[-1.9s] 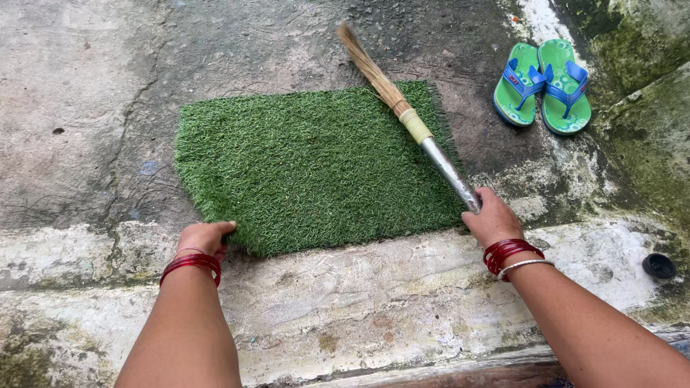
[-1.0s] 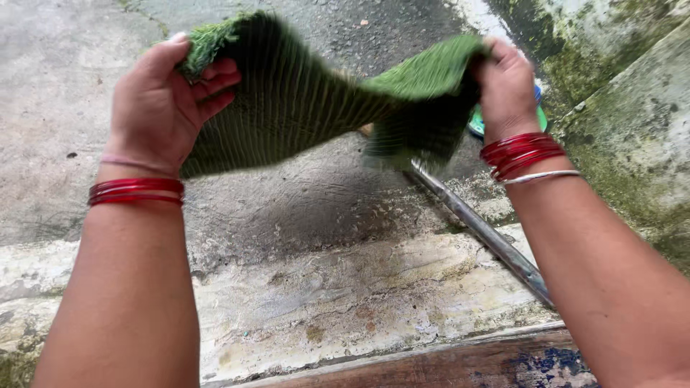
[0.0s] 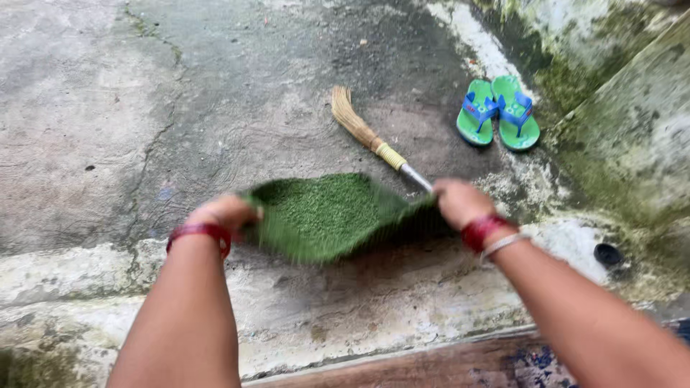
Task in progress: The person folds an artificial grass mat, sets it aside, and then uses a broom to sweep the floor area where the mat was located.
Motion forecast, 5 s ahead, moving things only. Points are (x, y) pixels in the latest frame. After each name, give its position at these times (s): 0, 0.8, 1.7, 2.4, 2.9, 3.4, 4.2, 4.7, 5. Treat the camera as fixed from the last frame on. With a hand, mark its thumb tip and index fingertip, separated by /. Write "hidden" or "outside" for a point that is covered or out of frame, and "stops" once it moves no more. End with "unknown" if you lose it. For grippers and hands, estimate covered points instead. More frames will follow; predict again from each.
green artificial grass mat: (334, 216) (337, 164) (330, 109) (318, 185) (324, 101) (355, 239) (361, 223) (392, 230) (404, 227)
left hand: (256, 217)/(248, 220) (235, 130)/(226, 138) (201, 152)/(205, 140) (230, 228)/(215, 218) (217, 121)/(223, 123) (249, 255)/(232, 261) (241, 217)/(233, 212) (364, 226)/(366, 177) (396, 237)/(377, 208)
right hand: (448, 197)/(434, 194) (460, 121)/(440, 113) (466, 139)/(454, 145) (437, 199)/(429, 194) (493, 87)/(485, 98) (448, 234)/(455, 230) (479, 226)/(480, 218) (468, 231)/(470, 231) (470, 228)/(470, 233)

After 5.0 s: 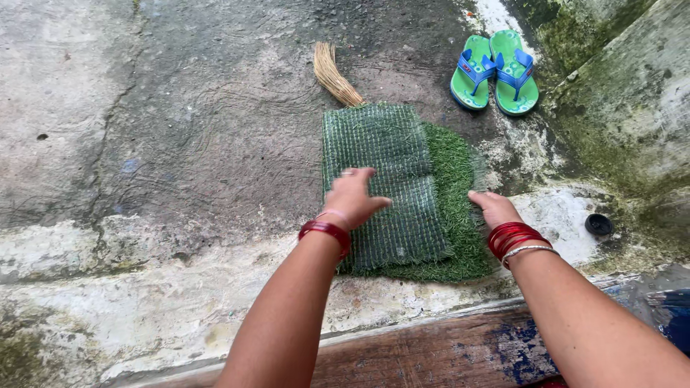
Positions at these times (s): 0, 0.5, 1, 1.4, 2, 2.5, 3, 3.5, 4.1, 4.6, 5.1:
green artificial grass mat: (399, 194) (370, 184) (369, 188) (360, 204) (362, 211) (378, 174) (374, 186) (368, 160) outside outside hidden
straw broom with metal handle: (339, 82) (339, 82) (339, 82) (339, 82) (339, 82) (339, 82) (339, 82) (339, 82) (339, 82) (391, 150) (309, 222)
left hand: (390, 206)/(370, 175) (348, 214)/(345, 201) (355, 201)/(341, 197) (340, 206)/(339, 202) (301, 165)/(305, 165) (318, 111)/(318, 82) (365, 171)/(350, 138) (286, 159)/(263, 143) (311, 129)/(306, 145) (233, 125)/(228, 140) (262, 116)/(254, 124)
right hand: (468, 194)/(468, 199) (369, 199)/(373, 167) (382, 215)/(370, 206) (396, 192)/(393, 196) (425, 179)/(407, 183) (442, 139)/(444, 154) (407, 175)/(403, 119) (437, 138)/(433, 136) (463, 157)/(464, 151) (447, 216)/(447, 192) (359, 235)/(349, 220)

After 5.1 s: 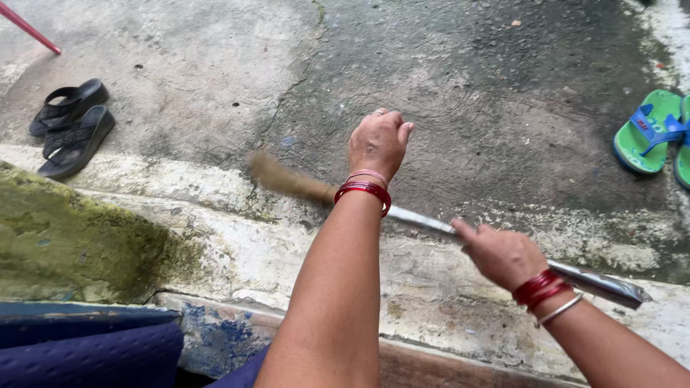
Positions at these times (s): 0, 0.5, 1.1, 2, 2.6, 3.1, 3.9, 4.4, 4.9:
straw broom with metal handle: (420, 221) (390, 253) (378, 272) (405, 236) (442, 236) (446, 225) (481, 219) (471, 257) (484, 250)
left hand: (413, 119)/(403, 124) (394, 118)/(387, 122) (383, 123)/(379, 126) (373, 129)/(373, 129) (375, 137)/(367, 143) (416, 230)/(416, 221) (355, 139)/(352, 144) (349, 132)/(346, 138) (349, 134)/(346, 137)
right hand: (462, 249)/(455, 232) (447, 243)/(427, 228) (440, 283)/(428, 257) (451, 249)/(430, 236) (511, 233)/(507, 234) (449, 243)/(434, 197) (464, 232)/(426, 224) (453, 260)/(409, 261) (478, 257)/(434, 260)

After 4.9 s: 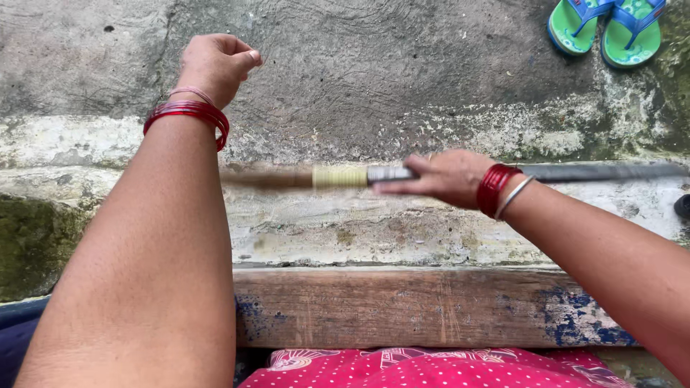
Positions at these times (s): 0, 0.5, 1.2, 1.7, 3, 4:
straw broom with metal handle: (426, 175) (442, 166) (399, 193) (356, 174) (413, 141) (375, 58)
left hand: (259, 56)/(256, 61) (266, 72)/(265, 70) (272, 83)/(265, 82) (242, 68)/(241, 69) (245, 67)/(243, 70) (387, 70)/(392, 49)
right hand: (424, 182)/(379, 193) (442, 164)/(398, 157) (395, 195)/(349, 206) (348, 187)/(302, 183) (405, 158)/(359, 152) (355, 109)/(357, 88)

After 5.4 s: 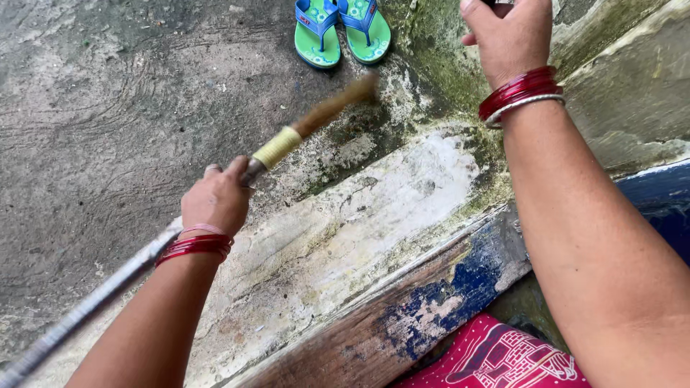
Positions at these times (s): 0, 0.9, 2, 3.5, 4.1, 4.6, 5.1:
straw broom with metal handle: (210, 202) (258, 200) (158, 189) (197, 194) (198, 206) (161, 230) (223, 236)
small round black cap: (488, 3) (454, 11) (439, 22) (479, 93) (483, 144) (456, 118) (456, 108)
left hand: (251, 188)/(254, 174) (283, 187)/(306, 173) (187, 163)/(187, 168) (233, 190)/(254, 166) (233, 202)/(251, 182) (171, 232)/(211, 212) (246, 230)/(272, 205)
right hand: (466, 3)/outside (438, 20)/outside (423, 34)/(431, 4) (462, 96)/(473, 83) (468, 150)/(479, 138) (442, 126)/(453, 111) (443, 113)/(454, 101)

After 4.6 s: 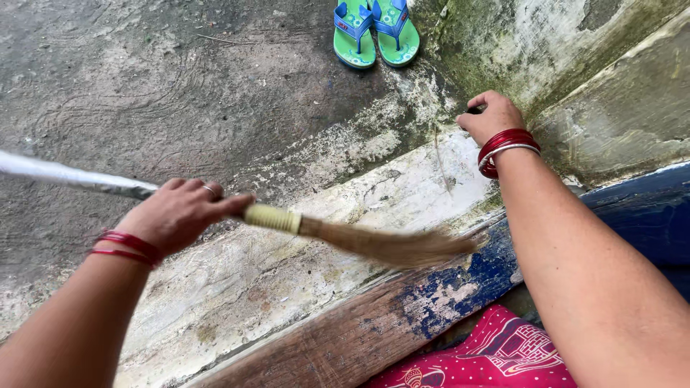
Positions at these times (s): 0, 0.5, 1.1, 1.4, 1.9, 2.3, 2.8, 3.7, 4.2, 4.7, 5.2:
straw broom with metal handle: (199, 202) (254, 211) (222, 178) (258, 189) (187, 196) (184, 204) (158, 187) (182, 153) (77, 2) (107, 79) (300, 225)
small round black cap: (474, 111) (475, 101) (490, 106) (490, 133) (490, 167) (483, 181) hidden hidden (511, 191) hidden hidden
left hand: (208, 204)/(244, 189) (275, 206)/(299, 186) (254, 168)/(263, 148) (280, 190)/(305, 174) (210, 196)/(233, 177) (209, 196)/(227, 177) (178, 182)/(199, 158) (216, 144)/(222, 114) outside (70, 37)/(112, 53) outside
right hand: (461, 121)/(471, 109) (462, 109)/(473, 98) (476, 117)/(485, 106) (486, 156)/(494, 155) (487, 178)/(491, 164) (478, 190)/(485, 172) (445, 141)/(466, 111) (400, 99)/(410, 77) (274, 150)/(270, 96) (224, 103)/(177, 38) (304, 215)/(300, 203)

